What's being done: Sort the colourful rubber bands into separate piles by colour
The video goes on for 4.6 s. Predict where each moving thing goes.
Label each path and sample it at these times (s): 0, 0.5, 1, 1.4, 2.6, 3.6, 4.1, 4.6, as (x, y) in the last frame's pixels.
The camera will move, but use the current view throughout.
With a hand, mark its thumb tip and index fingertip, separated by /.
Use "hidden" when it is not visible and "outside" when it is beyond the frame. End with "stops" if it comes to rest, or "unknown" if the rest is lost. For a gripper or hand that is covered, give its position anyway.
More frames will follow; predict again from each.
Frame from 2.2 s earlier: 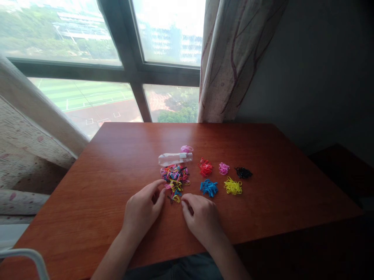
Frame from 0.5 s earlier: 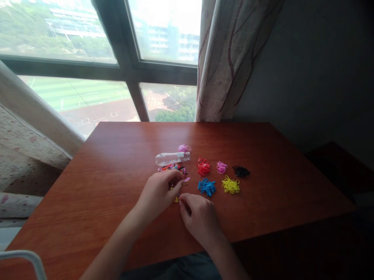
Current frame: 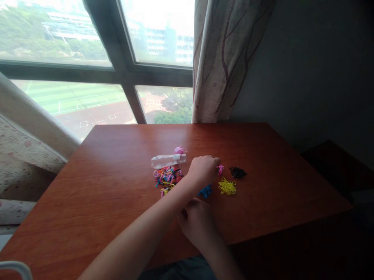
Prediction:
black rubber band: hidden hidden (163, 202) (169, 204) (242, 174) hidden hidden hidden
left hand: (217, 168)/(217, 169) (169, 181)/(170, 182) (158, 193)/(158, 195) (158, 193)/(158, 195) (159, 194)/(160, 196) (166, 198)/(170, 194) (165, 200)/(168, 196) (165, 200)/(168, 196)
right hand: (183, 208)/(180, 212) (177, 209)/(175, 212) (168, 208)/(166, 207) (176, 206)/(174, 208) (246, 174)/(246, 174) (183, 205)/(179, 209) stops

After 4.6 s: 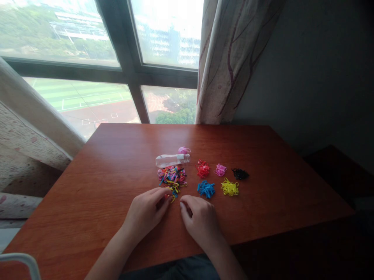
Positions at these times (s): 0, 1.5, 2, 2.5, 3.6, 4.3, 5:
red rubber band: (170, 198) (180, 197) (198, 186) hidden hidden hidden hidden
left hand: (169, 198)/(171, 195) (174, 198)/(178, 198) (193, 186)/(196, 188) (198, 182)/(200, 185) (165, 206)/(165, 204) (166, 204)/(170, 196) (164, 202)/(169, 200)

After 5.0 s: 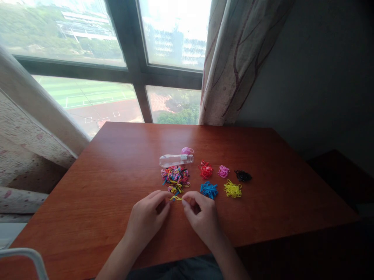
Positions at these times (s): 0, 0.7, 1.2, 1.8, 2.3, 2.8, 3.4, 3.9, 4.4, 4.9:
yellow rubber band: (179, 199) (237, 189) (237, 190) (237, 191) hidden hidden hidden hidden hidden hidden
yellow rubber band: (173, 198) (170, 199) (169, 198) (170, 199) (185, 189) (227, 184) hidden hidden hidden hidden
left hand: (167, 202)/(172, 200) (165, 200)/(170, 196) (166, 201)/(170, 197) (165, 202)/(167, 201) (182, 192)/(182, 193) (227, 187)/(230, 189) (203, 181)/(205, 184) (167, 198)/(169, 196) stops
right hand: (185, 202)/(182, 203) (240, 194)/(240, 192) (238, 195)/(239, 191) (241, 196)/(240, 192) (194, 212)/(187, 212) (188, 216)/(184, 216) (187, 209)/(183, 213) (188, 204)/(183, 204) (184, 199)/(181, 199) (179, 201)/(176, 203)

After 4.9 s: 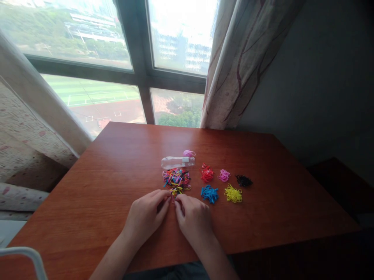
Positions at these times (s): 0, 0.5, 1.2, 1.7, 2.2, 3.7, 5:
black rubber band: hidden hidden hidden (183, 194) (183, 189) (248, 183) hidden
left hand: (168, 200)/(171, 198) (168, 200)/(172, 198) (169, 202)/(173, 199) (170, 202)/(175, 198) (170, 202)/(173, 201) (168, 201)/(172, 200) (180, 203)/(179, 205)
right hand: (179, 203)/(177, 206) (181, 203)/(177, 206) (184, 201)/(179, 202) (189, 199)/(182, 199) (185, 194)/(182, 191) (252, 185)/(251, 184) (192, 206)/(186, 208)

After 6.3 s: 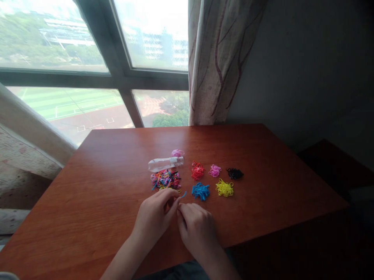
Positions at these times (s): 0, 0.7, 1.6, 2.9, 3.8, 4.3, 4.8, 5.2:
yellow rubber band: hidden hidden (179, 192) (231, 193) (227, 201) (227, 201) (225, 199) hidden
left hand: (177, 200)/(178, 200) (182, 191)/(184, 192) (159, 205)/(161, 204) stops
right hand: (183, 212)/(179, 219) (183, 213)/(179, 215) (185, 198)/(182, 191) (233, 193)/(234, 192) (186, 210)/(179, 211) (217, 212)/(212, 212) (229, 209)/(222, 203) (183, 208)/(177, 208)

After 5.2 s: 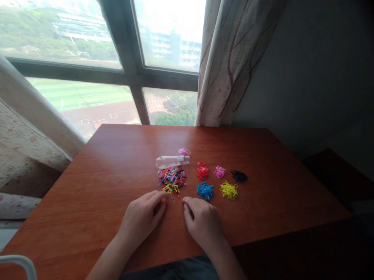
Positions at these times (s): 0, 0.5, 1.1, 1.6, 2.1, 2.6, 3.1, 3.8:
red rubber band: (178, 197) (178, 197) (180, 195) (201, 167) hidden hidden hidden hidden
left hand: (165, 201)/(168, 199) (171, 196)/(174, 196) (176, 196)/(178, 198) (197, 170)/(199, 172) (190, 168)/(191, 170) (158, 199)/(160, 196) (158, 202)/(161, 198) (159, 202)/(162, 200)
right hand: (188, 205)/(181, 204) (189, 205)/(182, 204) (190, 206)/(183, 207) (189, 206)/(181, 205) (189, 206)/(182, 205) (188, 206)/(182, 206) (187, 205)/(181, 204) (180, 202)/(176, 205)

